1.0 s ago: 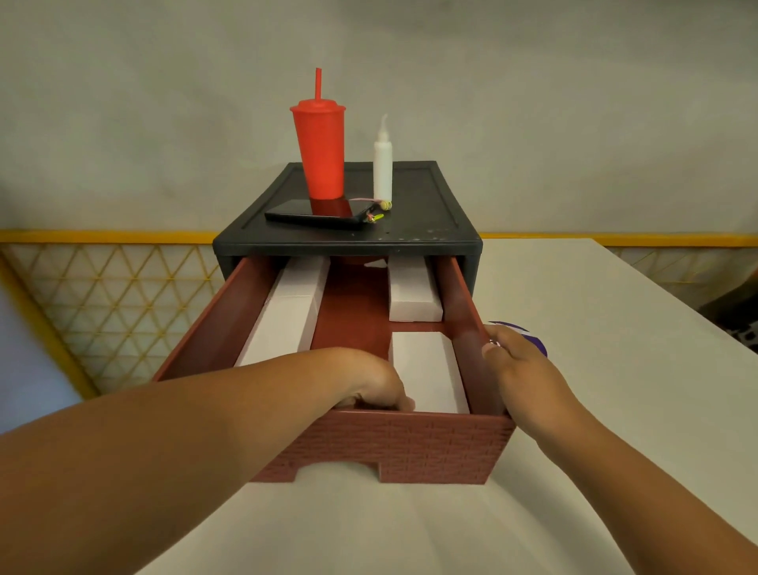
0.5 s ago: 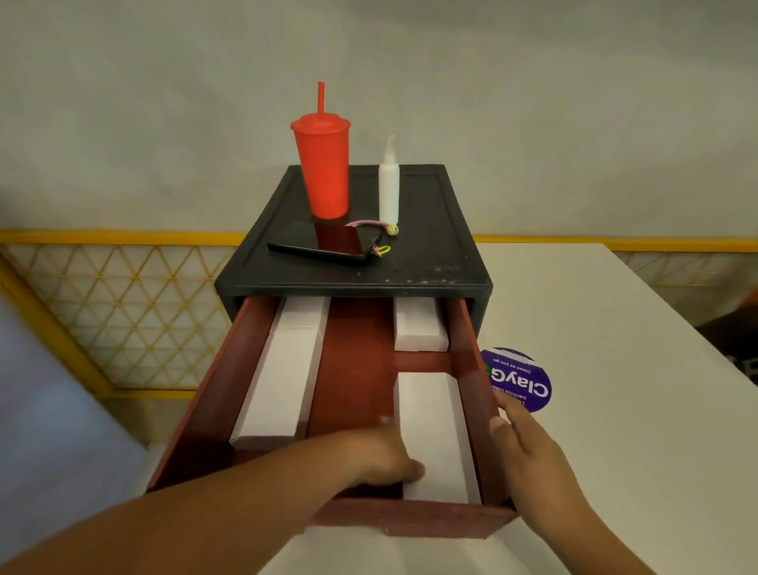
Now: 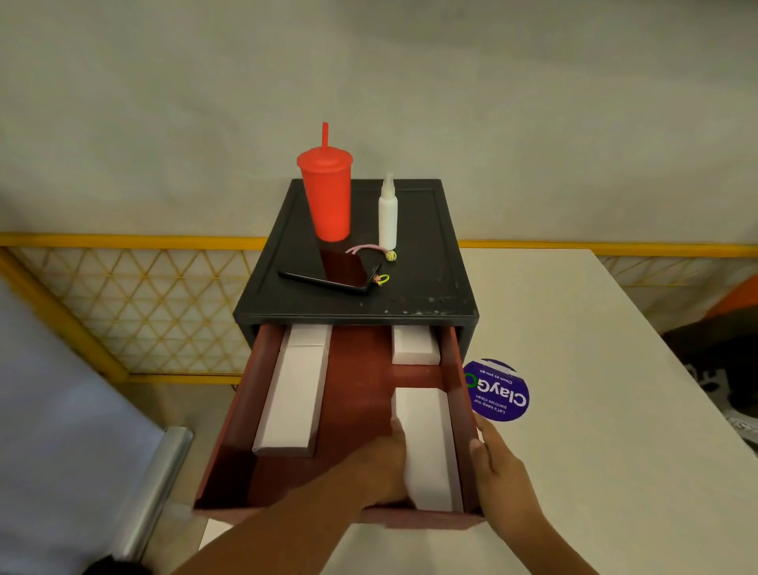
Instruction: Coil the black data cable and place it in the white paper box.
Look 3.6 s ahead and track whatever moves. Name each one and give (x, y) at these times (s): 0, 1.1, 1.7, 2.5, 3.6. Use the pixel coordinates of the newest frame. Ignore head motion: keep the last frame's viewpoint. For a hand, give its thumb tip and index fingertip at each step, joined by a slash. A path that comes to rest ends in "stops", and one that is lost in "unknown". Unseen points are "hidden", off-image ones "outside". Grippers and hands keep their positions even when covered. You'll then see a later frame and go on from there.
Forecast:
red-brown plastic drawer: (349, 433) (349, 433) (349, 433) (361, 376) (367, 351)
white paper box: (428, 448) (421, 403) (426, 379) (426, 379) hidden
left hand: (418, 490)/(399, 411) (414, 363)/(400, 339) (403, 389)/(401, 364) (342, 395)/(325, 322) (329, 368)/(321, 321)
right hand: (465, 430)/(467, 407) (489, 434)/(473, 411) (474, 410)/(478, 385) (412, 382)/(438, 302) (448, 389)/(449, 337)

